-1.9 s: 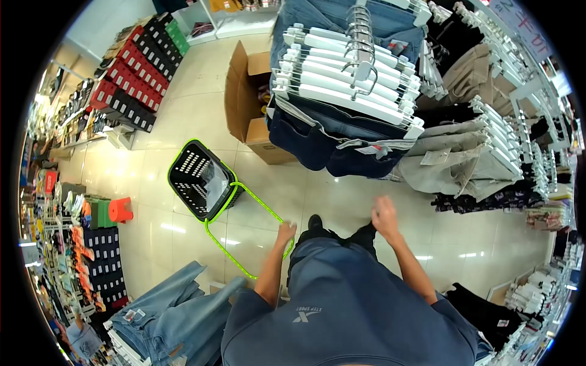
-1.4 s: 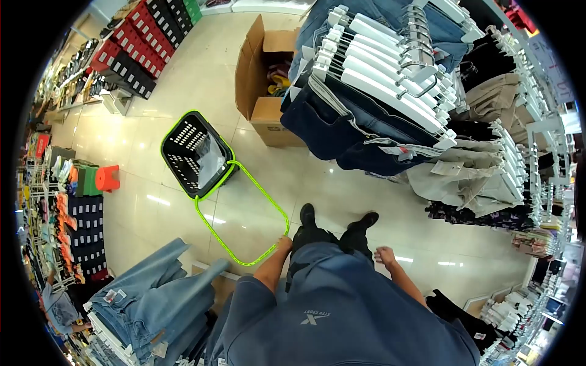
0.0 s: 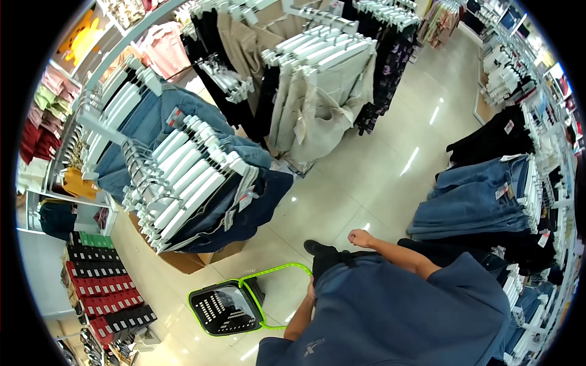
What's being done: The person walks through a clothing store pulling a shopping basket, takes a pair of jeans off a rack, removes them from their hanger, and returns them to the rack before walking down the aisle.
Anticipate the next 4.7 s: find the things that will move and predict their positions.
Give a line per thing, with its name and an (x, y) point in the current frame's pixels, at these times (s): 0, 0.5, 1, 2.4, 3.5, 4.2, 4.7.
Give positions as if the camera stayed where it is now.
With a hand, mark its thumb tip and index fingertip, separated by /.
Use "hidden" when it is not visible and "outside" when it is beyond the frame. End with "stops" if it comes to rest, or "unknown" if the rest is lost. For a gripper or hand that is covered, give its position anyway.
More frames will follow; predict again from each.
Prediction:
black shopping basket with green handle: (227, 307) (231, 315) (221, 322) (275, 317) (304, 348) (294, 354) (303, 338)
left hand: (311, 274)/(320, 276) (316, 303)/(320, 304) (302, 277)/(306, 281) (287, 278)/(294, 277) (244, 332)/(244, 322) outside (275, 364)/(269, 357)
right hand: (351, 239)/(349, 240) (378, 257)/(378, 258) (340, 238)/(342, 239) (241, 284)/(236, 279) (249, 360)/(246, 361) outside outside

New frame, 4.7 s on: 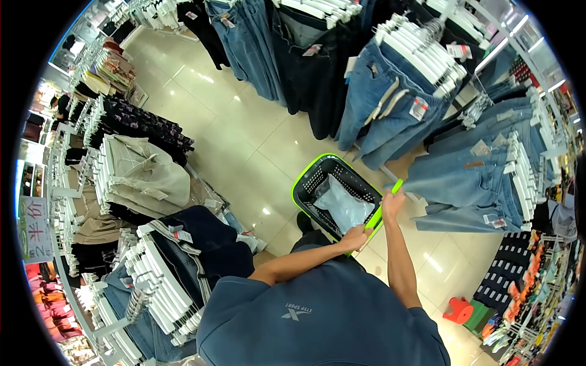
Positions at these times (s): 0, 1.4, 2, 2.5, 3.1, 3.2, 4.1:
black shopping basket with green handle: (337, 198) (244, 92) (233, 76) (205, 69) (204, 74) (205, 74) (216, 64)
left hand: (371, 230)/(365, 236) (294, 161)/(292, 169) (285, 128)/(282, 136) (264, 113)/(267, 121) (250, 132)/(246, 136) (251, 133)/(247, 137) (263, 105)/(265, 107)
right hand: (388, 191)/(394, 185) (313, 138)/(317, 142) (297, 110)/(304, 117) (282, 104)/(287, 110) outside outside outside

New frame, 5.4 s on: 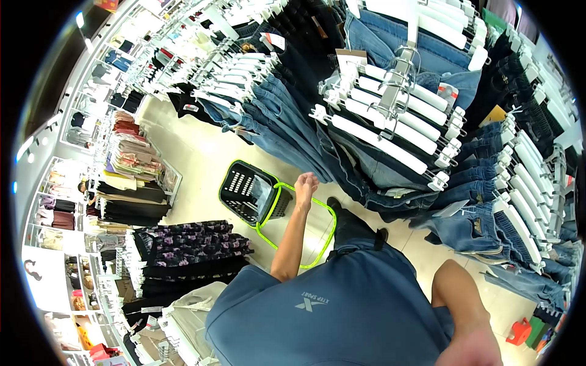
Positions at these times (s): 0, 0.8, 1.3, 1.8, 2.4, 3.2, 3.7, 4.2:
dark jeans on white clip hanger: (366, 174) (367, 183) (355, 181) (361, 182) (364, 178) stops
left hand: (310, 175)/(313, 173) (301, 140)/(305, 153) (271, 153)/(288, 130) (334, 201)/(320, 187) (413, 225)/(412, 219) (401, 219)/(401, 218) (397, 217)/(397, 216) (399, 246)/(399, 239)
right hand: outside (443, 184)/(444, 178) (469, 170)/(459, 172) (472, 171)/(467, 171) (461, 172)/(459, 168) (460, 172)/(457, 165) (453, 166)/(450, 160) (448, 163)/(448, 161)

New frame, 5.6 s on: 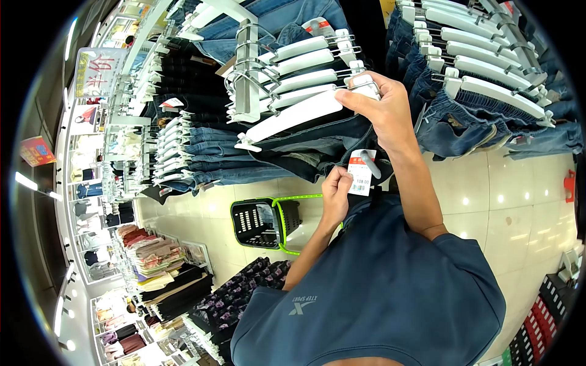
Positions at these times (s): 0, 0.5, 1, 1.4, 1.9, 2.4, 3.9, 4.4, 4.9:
dark jeans on white clip hanger: (307, 148) (311, 155) (319, 157) (316, 166) (318, 176) (320, 195) (286, 179) (283, 205) (305, 216)
left hand: (348, 175)/(350, 180) (296, 186)/(304, 195) (276, 161)/(269, 154) (264, 181)/(270, 163) (242, 218)/(256, 189) (252, 201)/(253, 194) (226, 187)/(229, 174) (222, 208)/(236, 182) (287, 195)/(299, 172)
right hand: (339, 96)/(342, 91) (343, 93)/(348, 87) (341, 95)/(345, 90) (359, 83)/(361, 84) (366, 71)/(362, 79) (453, 94)/(430, 94) (298, 249)/(274, 208) (333, 247)/(306, 235) (343, 272)/(316, 254)

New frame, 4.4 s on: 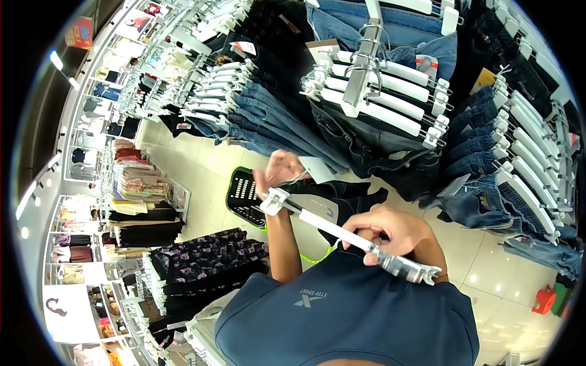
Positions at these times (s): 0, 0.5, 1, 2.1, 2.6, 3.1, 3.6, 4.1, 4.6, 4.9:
dark jeans on white clip hanger: (339, 206) (345, 223) (358, 225) (365, 208) (376, 218) (380, 217) (380, 208) (373, 217) (333, 263) (316, 290)
left hand: (260, 175)/(286, 157) (331, 194)/(346, 178) (293, 165)/(292, 158) (288, 176)/(303, 171) (352, 189)/(348, 166) (358, 175)/(335, 153) (308, 169)/(312, 167) (316, 198)/(304, 185) (352, 316)/(346, 290) (326, 347)/(307, 322)
right hand: (368, 263)/(347, 242) (367, 288)/(348, 263) (398, 272)/(376, 239) (416, 229)/(389, 205) (410, 227)/(385, 206) (416, 225)/(388, 205) (422, 217)/(394, 200) (422, 233)/(393, 218) (369, 291)/(364, 257) (348, 298)/(341, 271)

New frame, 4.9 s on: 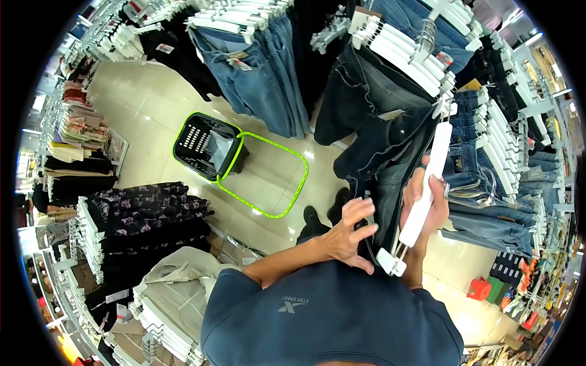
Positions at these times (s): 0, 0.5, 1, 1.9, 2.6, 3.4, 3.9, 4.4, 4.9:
dark jeans on white clip hanger: (389, 183) (342, 195) (359, 183) (374, 150) (421, 161) (361, 184) (387, 233) (416, 224) (456, 232)
left hand: (373, 270)/(375, 225) (304, 173)/(305, 167) (318, 180)/(307, 167) (336, 181)/(340, 186) (362, 162)/(366, 156) (348, 199)/(343, 200) (347, 233)/(349, 228) (353, 213)/(368, 218) (403, 186)/(419, 190)
right hand: (436, 176)/(424, 156) (404, 182)/(421, 157) (452, 167)/(444, 144) (482, 131)/(469, 121) (519, 164)/(513, 152) (457, 186)/(446, 181) (463, 180)/(447, 195) (505, 182)/(481, 199) (556, 297)/(541, 296)

